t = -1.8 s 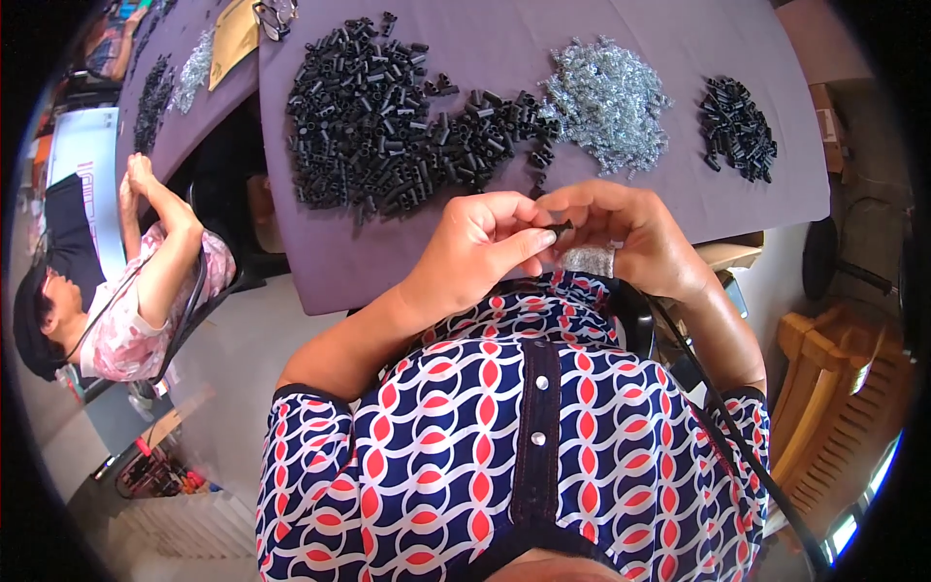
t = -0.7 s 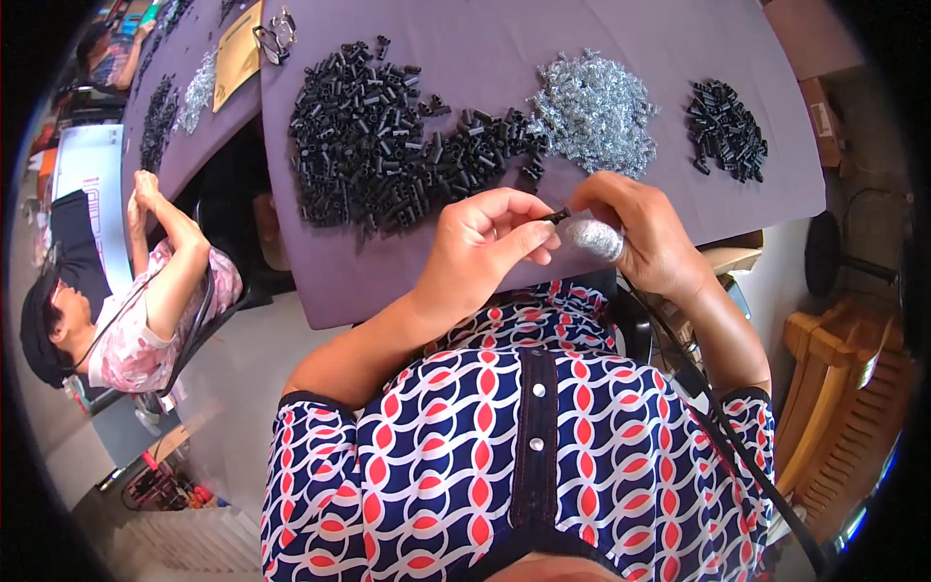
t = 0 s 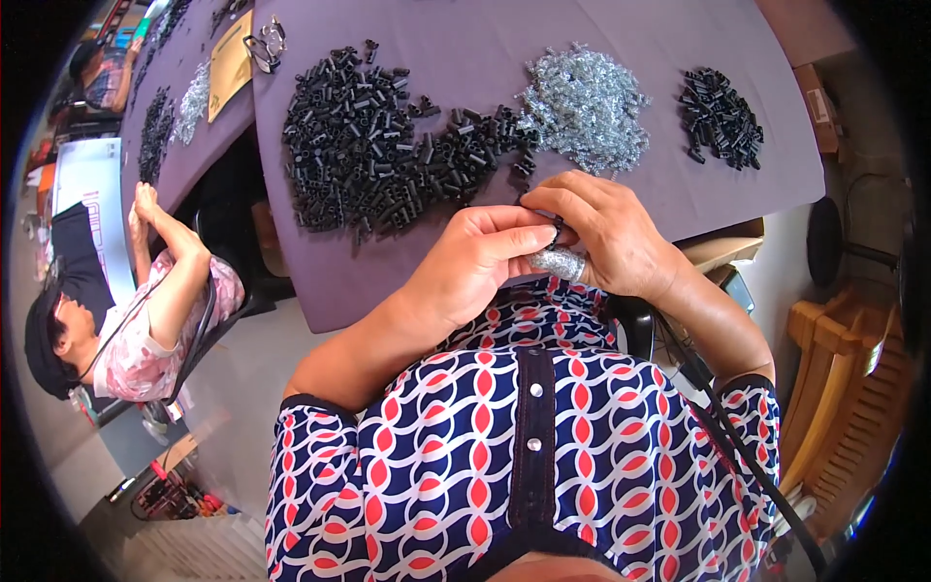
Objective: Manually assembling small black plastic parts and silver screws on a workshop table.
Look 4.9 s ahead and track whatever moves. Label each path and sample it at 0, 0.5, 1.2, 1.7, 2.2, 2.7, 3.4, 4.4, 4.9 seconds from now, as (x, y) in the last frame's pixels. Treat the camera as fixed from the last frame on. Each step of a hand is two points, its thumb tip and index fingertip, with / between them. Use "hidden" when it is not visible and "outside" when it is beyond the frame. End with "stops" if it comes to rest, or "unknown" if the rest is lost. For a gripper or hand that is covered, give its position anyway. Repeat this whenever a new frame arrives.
small black plastic tube part: (557, 227) (556, 240) (616, 212) (630, 225) hidden hidden hidden hidden hidden
small black plastic tube part: hidden hidden hidden hidden (526, 209) (526, 209) hidden (492, 240) (520, 240)
left hand: (540, 225)/(558, 227) (536, 236)/(558, 236) (521, 234)/(531, 204) (524, 241)/(533, 219) (504, 209)/(525, 191) (501, 209)/(509, 196) (520, 209)/(532, 201) (489, 245)/(499, 231) (511, 248)/(520, 234)
right hand: (538, 263)/(535, 203) (538, 269)/(536, 215) (587, 230)/(590, 169) (604, 236)/(615, 205) (727, 140)/(736, 86) (623, 214)/(585, 184) (619, 202)/(602, 182) (542, 217)/(517, 201) (623, 192)/(596, 178)

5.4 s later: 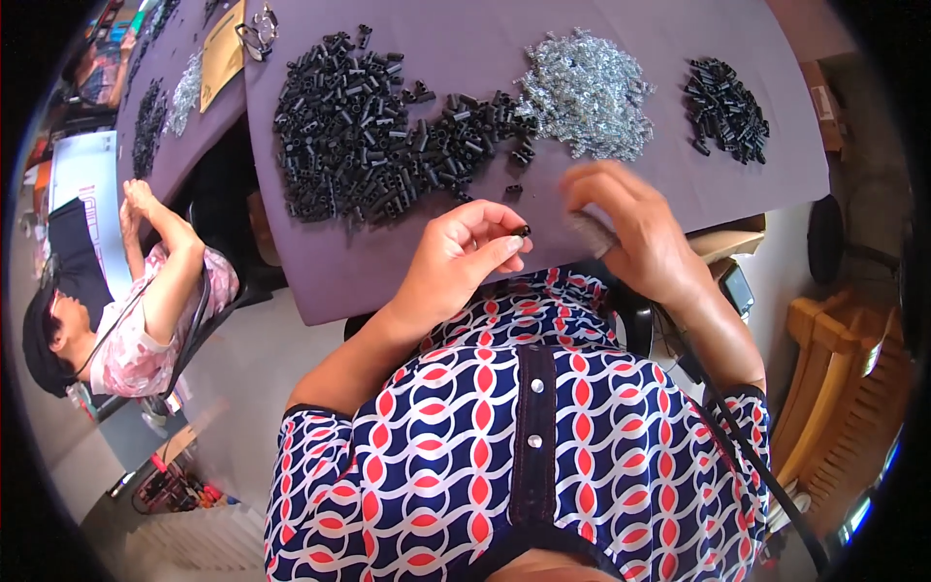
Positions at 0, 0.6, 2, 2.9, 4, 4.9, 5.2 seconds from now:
small black plastic tube part: (519, 231) (526, 246) (527, 232) (546, 214) hidden hidden hidden
left hand: (515, 240)/(521, 228) (518, 257)/(526, 240) (518, 239)/(524, 225) (532, 225)/(538, 214) (525, 201)/(532, 171) (528, 215)/(534, 210) (508, 213)/(526, 211)
right hand: (583, 224)/(579, 203) (553, 246)/(541, 219) (576, 238)/(553, 225) (557, 242)/(545, 182) (608, 171)/(611, 120) (635, 196)/(615, 173) (643, 191)/(622, 167)

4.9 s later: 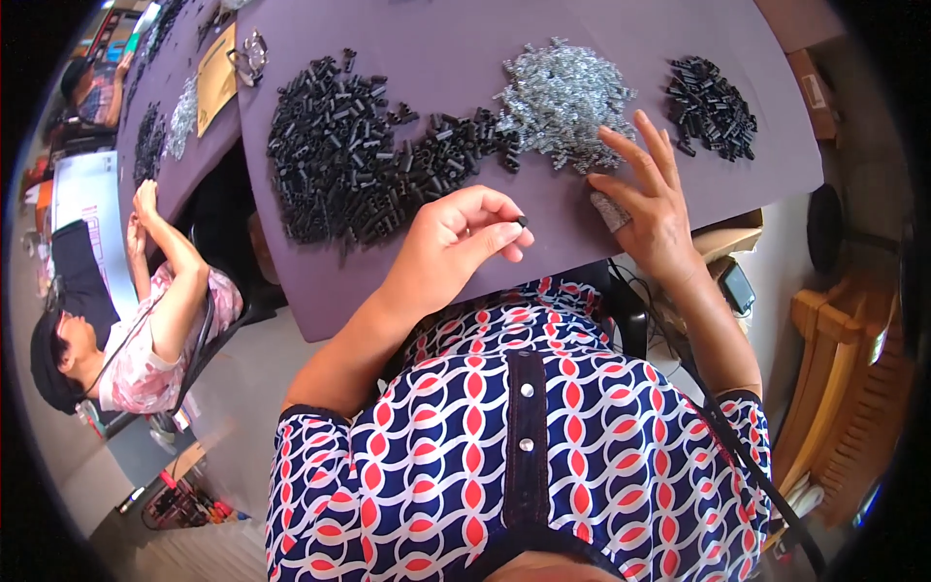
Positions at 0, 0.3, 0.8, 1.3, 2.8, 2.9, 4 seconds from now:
small black plastic tube part: (521, 221) (509, 231) (514, 236) (505, 238) (520, 234) stops
left hand: (511, 229)/(518, 223) (491, 228)/(510, 225) (494, 233)/(514, 228) (495, 226)/(513, 222) (505, 239)/(522, 227) (507, 238)/(524, 226) (517, 241)/(526, 227)
right hand: (622, 202)/(599, 180) (630, 196)/(606, 173) (642, 189)/(616, 169) (641, 193)/(619, 173) (616, 216)/(600, 200) (614, 217)/(598, 200) (575, 241)/(555, 223)

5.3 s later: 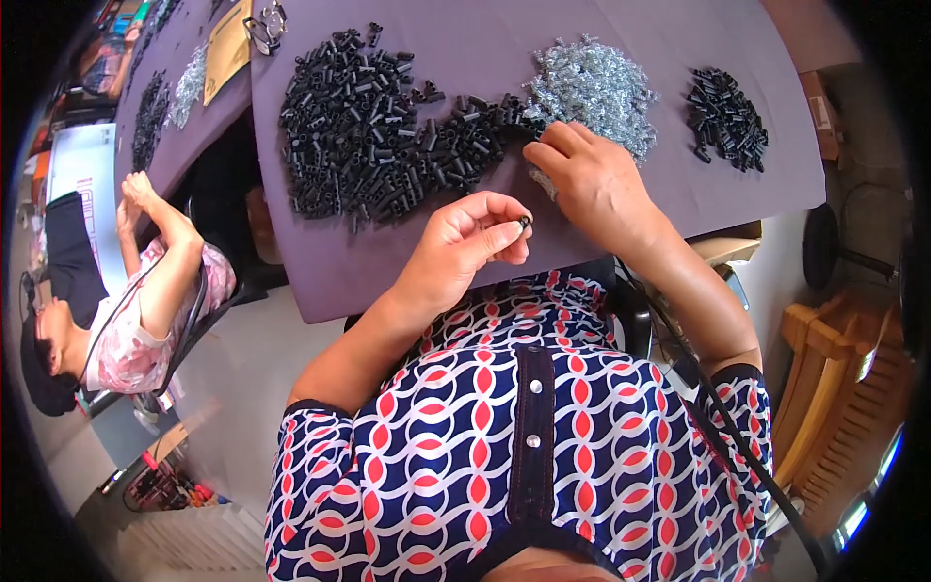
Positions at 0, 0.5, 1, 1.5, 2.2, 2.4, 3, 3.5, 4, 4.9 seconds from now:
small black plastic tube part: (524, 221) (517, 212) (515, 212) (526, 215) (537, 221) (537, 223) (544, 228) hidden hidden hidden
left hand: (512, 225)/(524, 217) (505, 218)/(517, 208) (504, 214)/(515, 206) (516, 219)/(528, 209) (526, 226)/(535, 215) (524, 227)/(535, 216) (532, 227)/(542, 221) (539, 214)/(551, 205) (541, 223)/(558, 227) (535, 223)/(547, 211)
right hand: (549, 181)/(545, 165) (550, 177)/(536, 153) (548, 180)/(539, 161) (558, 214)/(554, 201) (556, 225)/(555, 214) (558, 230)/(555, 216) (581, 233)/(555, 218) (558, 231)/(557, 193) (559, 242)/(555, 219) (690, 116)/(680, 80)

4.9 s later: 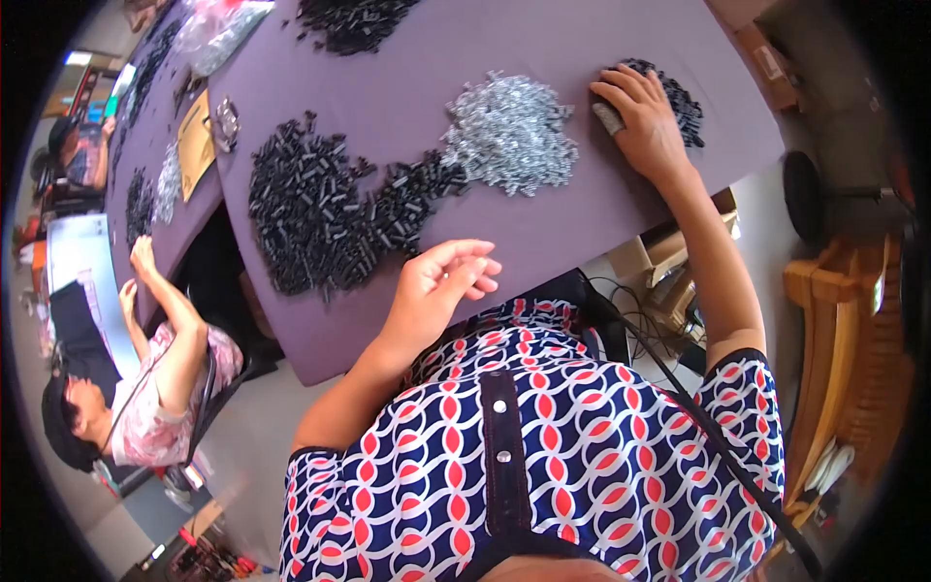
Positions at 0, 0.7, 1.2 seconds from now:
small pile of black plastic parts: (666, 102) (619, 96) (627, 109)
left hand: (477, 262)/(490, 249) (599, 141)/(604, 62) (630, 131)/(625, 79)
right hand: (615, 114)/(595, 83) (632, 93)/(635, 54) (649, 103)/(643, 79)

